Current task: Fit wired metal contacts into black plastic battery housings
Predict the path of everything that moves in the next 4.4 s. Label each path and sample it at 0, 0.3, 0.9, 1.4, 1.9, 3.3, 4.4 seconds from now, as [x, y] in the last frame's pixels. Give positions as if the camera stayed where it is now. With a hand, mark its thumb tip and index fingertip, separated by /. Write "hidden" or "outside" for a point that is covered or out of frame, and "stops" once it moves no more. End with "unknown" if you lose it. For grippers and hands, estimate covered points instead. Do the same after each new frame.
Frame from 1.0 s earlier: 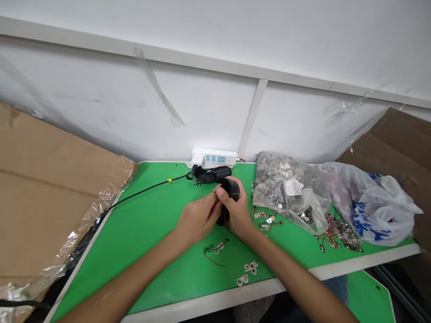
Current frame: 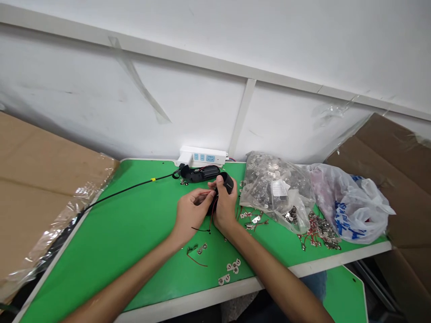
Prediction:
black plastic battery housing: [222, 191] [222, 191] [225, 194] [222, 194] [221, 197] [225, 217] [212, 195]
left hand: [217, 193]/[215, 194] [220, 195]/[217, 196] [216, 200]/[217, 196] [217, 199]/[218, 198] [217, 200]/[218, 202] [227, 229]/[228, 216] [202, 203]/[206, 189]
right hand: [220, 177]/[223, 179] [221, 178]/[225, 179] [221, 183]/[227, 178] [217, 184]/[225, 180] [214, 188]/[222, 182] [221, 221]/[211, 218] [210, 196]/[213, 185]

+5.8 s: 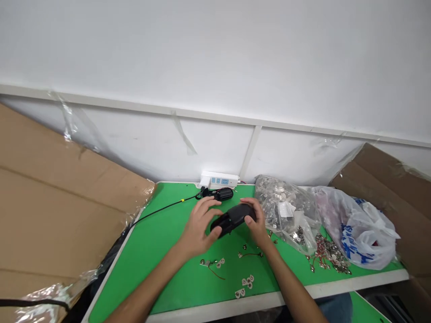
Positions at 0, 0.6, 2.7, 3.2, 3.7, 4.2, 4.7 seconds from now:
black plastic battery housing: [232, 219] [251, 256] outside outside [194, 319] [225, 315] outside
left hand: [223, 227]/[224, 217] [242, 262]/[252, 239] outside/[211, 301] outside/[208, 303] [177, 321]/[202, 282] [218, 320]/[235, 285] outside/[217, 283]
right hand: [244, 216]/[241, 202] [253, 228]/[236, 236] unknown

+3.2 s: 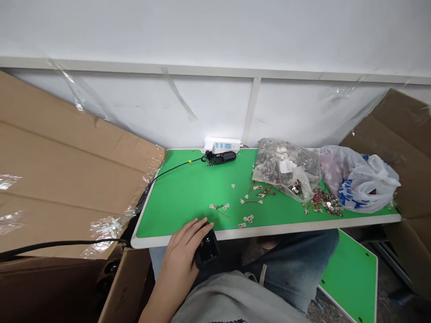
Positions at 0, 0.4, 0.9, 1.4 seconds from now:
black plastic battery housing: [207, 249] [199, 234] [222, 232] [226, 244]
left hand: [190, 252]/[210, 228] [188, 236]/[204, 214] [217, 236]/[229, 216] [216, 245]/[214, 212]

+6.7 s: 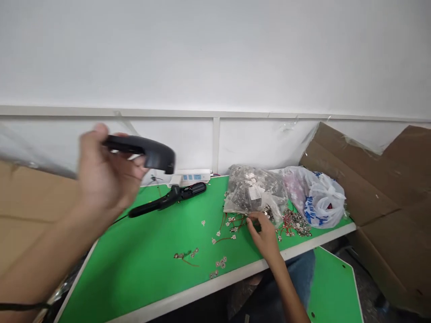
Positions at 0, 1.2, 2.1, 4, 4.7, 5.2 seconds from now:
black plastic battery housing: hidden [178, 195] [191, 201] [201, 180] [202, 172] [180, 200]
wired metal contact: hidden [219, 180] [215, 183] hidden [209, 185] hidden
right hand: [249, 220]/[248, 217] [223, 177]/[223, 178] [216, 189]/[218, 186] [201, 198]/[202, 196] [212, 191]/[213, 190] [199, 209]/[195, 210]

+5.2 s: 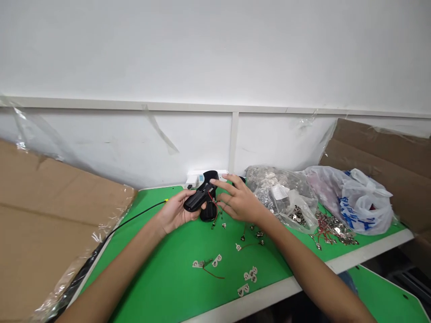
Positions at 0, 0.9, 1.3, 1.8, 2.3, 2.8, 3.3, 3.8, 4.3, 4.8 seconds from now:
black plastic battery housing: [201, 194] [188, 201] [195, 205] [192, 205] [189, 206] [206, 224] [228, 195] [225, 200] stops
left hand: [197, 193]/[203, 197] [181, 194]/[201, 203] [193, 201]/[202, 211] [189, 200]/[200, 214] [185, 203]/[199, 209] [212, 216]/[215, 231] [216, 217]/[220, 218] [218, 222]/[220, 225] [221, 222]/[220, 227] [217, 218]/[221, 216]
right hand: [221, 204]/[216, 205] [211, 207]/[206, 206] [199, 228]/[193, 231] [197, 232]/[190, 233] [200, 233]/[191, 215] [208, 209]/[209, 195] [229, 184]/[234, 173] [222, 192]/[228, 176] stops

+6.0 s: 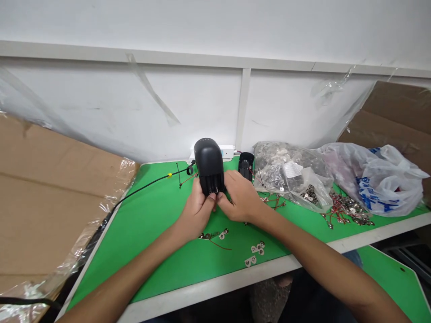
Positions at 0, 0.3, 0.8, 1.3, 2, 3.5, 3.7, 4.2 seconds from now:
black plastic battery housing: [209, 167] [209, 167] [206, 168] [212, 171] [191, 173] [205, 188] [204, 189] [208, 190]
left hand: [217, 194]/[214, 187] [215, 193]/[213, 184] [216, 193]/[214, 182] [212, 183]/[215, 188] [202, 174]/[196, 179] [202, 181]/[219, 186] [203, 183]/[217, 188] [206, 181]/[219, 193]
right hand: [219, 194]/[221, 192] [220, 195]/[222, 194] [219, 194]/[218, 194] [217, 181]/[219, 194] [227, 207]/[229, 206] [208, 169]/[210, 166] [209, 175]/[211, 172] [213, 178]/[213, 176]

